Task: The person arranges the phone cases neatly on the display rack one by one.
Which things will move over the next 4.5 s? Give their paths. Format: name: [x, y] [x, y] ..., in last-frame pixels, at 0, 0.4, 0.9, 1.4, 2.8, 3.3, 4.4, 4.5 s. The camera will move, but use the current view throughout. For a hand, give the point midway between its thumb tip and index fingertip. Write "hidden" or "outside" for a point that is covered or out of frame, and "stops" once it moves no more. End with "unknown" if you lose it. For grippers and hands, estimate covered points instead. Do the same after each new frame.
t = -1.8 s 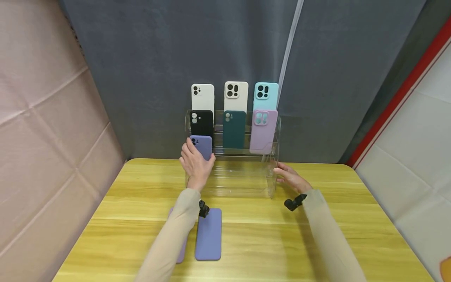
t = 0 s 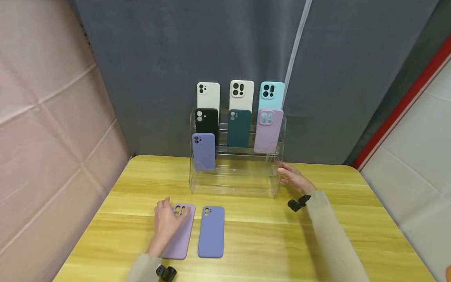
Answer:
lilac phone case: [180, 231] [180, 230] [181, 231] [181, 225] [222, 154] [230, 148] [236, 153] [236, 153]
left hand: [177, 205] [180, 221] [181, 224] [179, 216] [221, 145] [230, 139] [235, 144] [236, 144]

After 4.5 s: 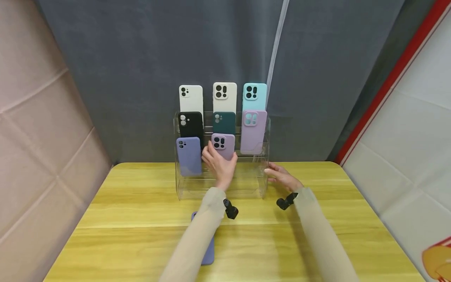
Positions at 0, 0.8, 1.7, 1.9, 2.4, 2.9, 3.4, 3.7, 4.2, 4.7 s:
periwinkle phone case: [202, 238] [202, 238] [202, 238] [202, 238] [202, 238] [202, 237] [203, 237] [204, 232] [212, 216] [225, 202]
left hand: [222, 146] [221, 149] [207, 179] [206, 189] [200, 212] [203, 222] [203, 223] [205, 218] [212, 200] [226, 187]

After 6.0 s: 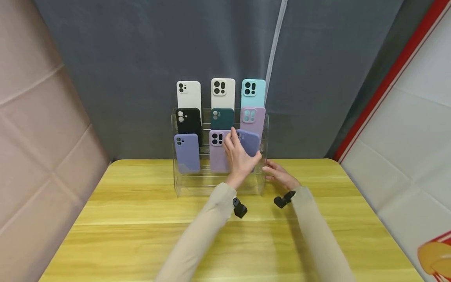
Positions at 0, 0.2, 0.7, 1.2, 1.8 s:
periwinkle phone case: [245, 154] [248, 148] [249, 145] [250, 151] [251, 153]

